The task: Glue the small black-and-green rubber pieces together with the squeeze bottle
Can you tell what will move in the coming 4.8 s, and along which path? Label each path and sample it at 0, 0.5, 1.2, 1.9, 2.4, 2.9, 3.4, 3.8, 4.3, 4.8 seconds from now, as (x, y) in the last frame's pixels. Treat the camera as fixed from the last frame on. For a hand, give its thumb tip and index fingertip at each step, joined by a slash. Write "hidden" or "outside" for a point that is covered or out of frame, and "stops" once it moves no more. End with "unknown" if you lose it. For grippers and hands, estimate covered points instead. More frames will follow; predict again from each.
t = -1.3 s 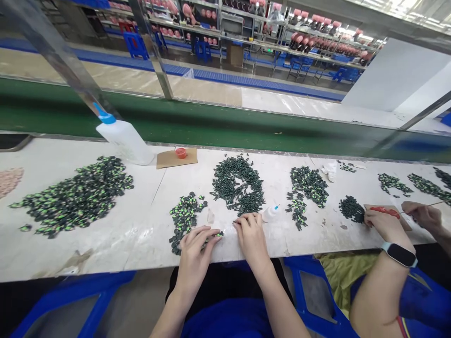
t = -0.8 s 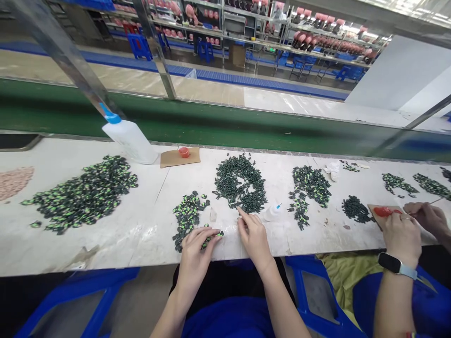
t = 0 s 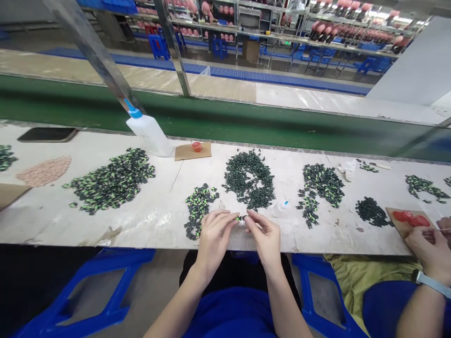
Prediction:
small squeeze bottle with blue tip: (281, 208) (281, 208) (281, 208) (281, 208) (281, 208) (287, 214) (280, 213) (267, 221) (255, 223) (255, 223)
black-and-green rubber piece: (239, 219) (239, 222) (241, 226) (252, 240) (316, 222) hidden hidden hidden hidden hidden
small dark rubber piece: (245, 217) (242, 220) (244, 224) (254, 239) (316, 221) hidden hidden hidden hidden hidden
left hand: (234, 220)/(239, 216) (234, 221)/(240, 220) (234, 225)/(242, 225) (244, 236)/(255, 238) (209, 203)/(223, 201) (213, 197)/(221, 201) (230, 223)/(233, 224) stops
right hand: (245, 217)/(244, 212) (242, 222)/(242, 222) (243, 229)/(244, 219) (253, 241)/(255, 218) (314, 224)/(313, 224) (276, 214)/(290, 205) (272, 218)/(281, 215) (265, 219)/(264, 221) (252, 220)/(254, 229) (253, 219)/(253, 228)

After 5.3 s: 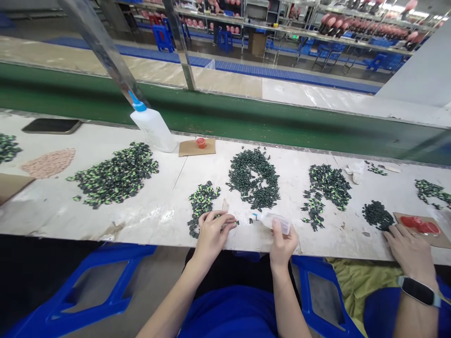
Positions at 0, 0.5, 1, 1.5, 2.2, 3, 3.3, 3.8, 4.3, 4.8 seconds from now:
small squeeze bottle with blue tip: (275, 222) (294, 214) (292, 211) (292, 211) (292, 211) (292, 211) (292, 211) (292, 211) (279, 225) (266, 226)
black-and-green rubber piece: (237, 223) (237, 223) (236, 224) (238, 222) (240, 225) (251, 236) (304, 220) hidden hidden hidden
small dark rubber piece: hidden hidden hidden (258, 215) (243, 223) (253, 235) (306, 219) hidden hidden hidden
left hand: (232, 221)/(235, 222) (232, 221)/(235, 224) (232, 221)/(235, 223) (231, 220)/(236, 220) (234, 223)/(241, 223) (242, 232)/(250, 230) (205, 209)/(217, 209) (208, 209)/(222, 208) (233, 222)/(236, 221) (233, 219)/(235, 220)
right hand: (273, 220)/(272, 222) (285, 211)/(303, 208) (271, 220)/(268, 219) (257, 218)/(254, 217) (243, 226)/(241, 225) (255, 236)/(253, 229) (304, 222)/(305, 220) (282, 210)/(292, 209) (272, 227)/(276, 222) (262, 221)/(262, 224)

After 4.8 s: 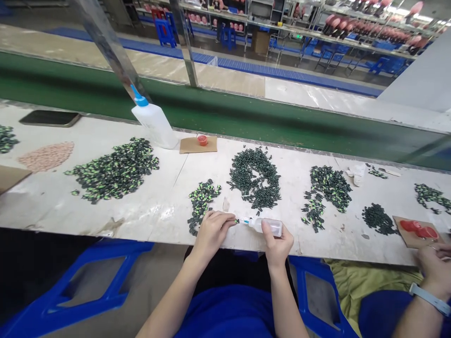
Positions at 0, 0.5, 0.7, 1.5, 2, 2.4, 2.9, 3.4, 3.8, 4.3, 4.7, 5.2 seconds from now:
small squeeze bottle with blue tip: (267, 226) (261, 225) (262, 226) (270, 226) (289, 212) (284, 208) stops
black-and-green rubber piece: (237, 221) (236, 221) (237, 221) (237, 221) (238, 221) (236, 216) (238, 218) (243, 216) (244, 215) (246, 220) (250, 222) (251, 225)
left hand: (233, 218)/(235, 219) (233, 218)/(234, 218) (233, 218)/(234, 219) (233, 219)/(234, 219) (233, 219)/(237, 221) (229, 216)/(234, 216) (232, 219)/(236, 217) (237, 217)/(243, 215) (237, 216)/(244, 214) (240, 219)/(248, 219) (247, 224)/(251, 222) (248, 227)/(252, 225)
right hand: (263, 221)/(263, 224) (256, 220)/(256, 225) (257, 219)/(258, 228) (267, 221)/(267, 225) (278, 210)/(294, 211) (260, 224)/(255, 220) (253, 215)/(247, 217) (252, 216)/(249, 212) (249, 217)/(247, 214) (247, 220)/(249, 215) (250, 223)/(256, 215) (253, 229)/(257, 219)

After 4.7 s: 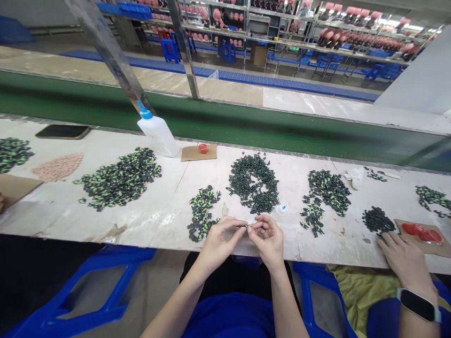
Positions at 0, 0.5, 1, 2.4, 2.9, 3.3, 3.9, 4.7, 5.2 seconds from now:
small squeeze bottle with blue tip: (280, 211) (280, 211) (280, 211) (278, 229) (264, 230) (264, 228) (270, 228) (283, 209) (283, 209)
black-and-green rubber piece: (247, 226) (249, 229) (292, 225) (290, 212) stops
small dark rubber piece: (249, 225) (250, 228) (294, 226) (291, 213) stops
left hand: (244, 228)/(249, 226) (245, 231)/(250, 230) (215, 215)/(221, 212) (234, 228)/(242, 221) stops
right hand: (248, 228)/(254, 220) (250, 234)/(255, 223) (292, 230)/(294, 229) (279, 224)/(276, 231) (262, 226)/(263, 234) (262, 224)/(263, 237) (270, 224)/(269, 231) (265, 224)/(266, 221) (256, 219)/(253, 217)

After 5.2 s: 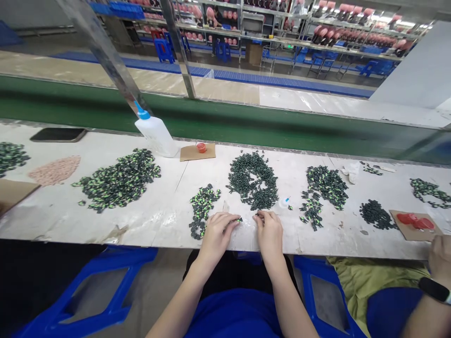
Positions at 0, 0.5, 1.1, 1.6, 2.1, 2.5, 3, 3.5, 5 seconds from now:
small squeeze bottle with blue tip: (283, 204) (283, 204) (283, 204) (283, 204) (283, 204) (283, 204) (285, 209) (291, 210) (289, 223)
black-and-green rubber piece: (240, 220) (242, 220) (245, 222) (249, 224) (253, 228) hidden hidden hidden hidden
small dark rubber piece: (257, 215) (250, 219) (247, 221) (251, 223) (254, 227) hidden hidden hidden hidden
left hand: (235, 221)/(240, 219) (238, 222)/(244, 220) (241, 224)/(246, 222) (245, 226)/(250, 225) (250, 230)/(254, 228) (262, 194)/(269, 189) (264, 215)/(272, 199) (266, 230)/(276, 213) (225, 225)/(236, 229)
right hand: (257, 215)/(254, 214) (253, 217)/(248, 219) (249, 222)/(247, 223) (250, 226)/(251, 222) (253, 231)/(254, 223) (297, 216)/(307, 209) (277, 207)/(282, 204) (279, 213)/(282, 208) (297, 220)/(289, 216)

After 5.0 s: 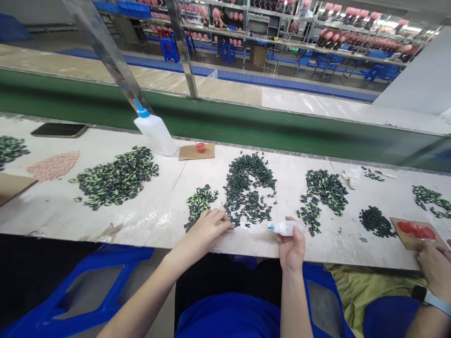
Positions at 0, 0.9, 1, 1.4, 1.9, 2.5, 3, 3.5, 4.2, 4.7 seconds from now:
small squeeze bottle with blue tip: (285, 228) (269, 237) (268, 237) (268, 235) (270, 236) (289, 219) stops
black-and-green rubber piece: (231, 228) (243, 236) (242, 236) (243, 235) (243, 236) (243, 235) (234, 233) (231, 232) (239, 230) (243, 237)
small dark rubber piece: hidden hidden hidden hidden hidden hidden hidden (248, 219) (242, 228) (245, 235)
left hand: (221, 227)/(231, 231) (240, 232)/(241, 236) (239, 233)/(241, 236) (240, 233)/(240, 237) (239, 234)/(240, 237) (240, 235)/(245, 235) (232, 235)/(236, 230) (228, 232)/(232, 229) (234, 230)/(240, 228) (237, 235)/(234, 227)
right hand: (294, 225)/(286, 220) (267, 232)/(273, 242) (266, 231)/(272, 242) (267, 229)/(274, 244) (271, 230)/(276, 243) (281, 220)/(295, 218) (270, 226)/(288, 221) (250, 221)/(247, 224) (241, 232)/(238, 230) (241, 238)/(246, 230)

